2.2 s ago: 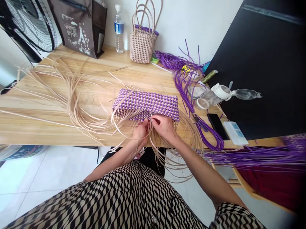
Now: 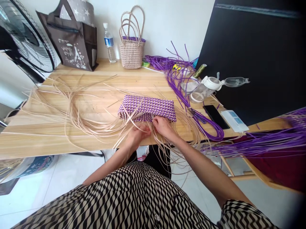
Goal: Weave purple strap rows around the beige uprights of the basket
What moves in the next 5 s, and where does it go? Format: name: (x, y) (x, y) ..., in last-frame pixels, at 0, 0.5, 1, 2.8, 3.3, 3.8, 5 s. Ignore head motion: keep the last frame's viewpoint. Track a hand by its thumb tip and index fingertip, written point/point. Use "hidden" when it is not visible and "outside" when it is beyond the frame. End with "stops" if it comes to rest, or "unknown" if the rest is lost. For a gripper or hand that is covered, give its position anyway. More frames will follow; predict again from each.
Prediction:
left hand: (146, 125)/(148, 127) (136, 121)/(140, 122) unknown
right hand: (154, 121)/(153, 124) (153, 122)/(151, 122) (151, 122)/(151, 122) (150, 123)/(145, 119) (154, 107)/(147, 109) (148, 106)/(149, 106) (153, 109)/(154, 106)

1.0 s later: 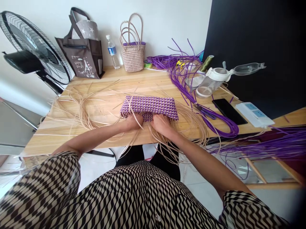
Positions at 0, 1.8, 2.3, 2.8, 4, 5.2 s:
right hand: (153, 121)/(154, 121) (151, 121)/(147, 118) (154, 106)/(148, 108) (148, 105)/(150, 105) (153, 108)/(155, 104) (148, 104)/(150, 106)

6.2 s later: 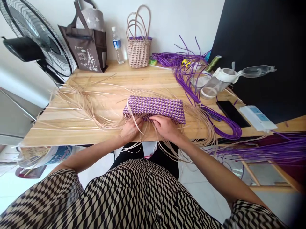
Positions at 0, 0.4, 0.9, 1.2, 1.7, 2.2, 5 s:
left hand: (141, 125)/(142, 124) (140, 130)/(142, 128) (146, 118)/(146, 117) (146, 119)/(145, 116) (146, 121)/(146, 120) (146, 121)/(146, 120) unknown
right hand: (154, 121)/(147, 120) (147, 119)/(145, 121) (147, 117)/(146, 121) (148, 120)/(148, 122) (149, 122)/(150, 124) (151, 125)/(150, 125) (147, 116)/(148, 120)

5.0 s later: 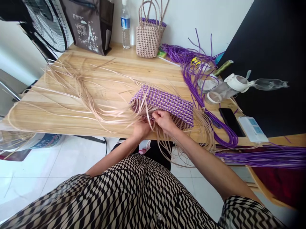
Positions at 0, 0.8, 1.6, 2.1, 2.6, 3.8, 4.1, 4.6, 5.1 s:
right hand: (151, 113)/(152, 118) (146, 122)/(144, 123) (148, 118)/(146, 118) (151, 121)/(149, 122) (149, 121)/(149, 123) (148, 121)/(150, 121) stops

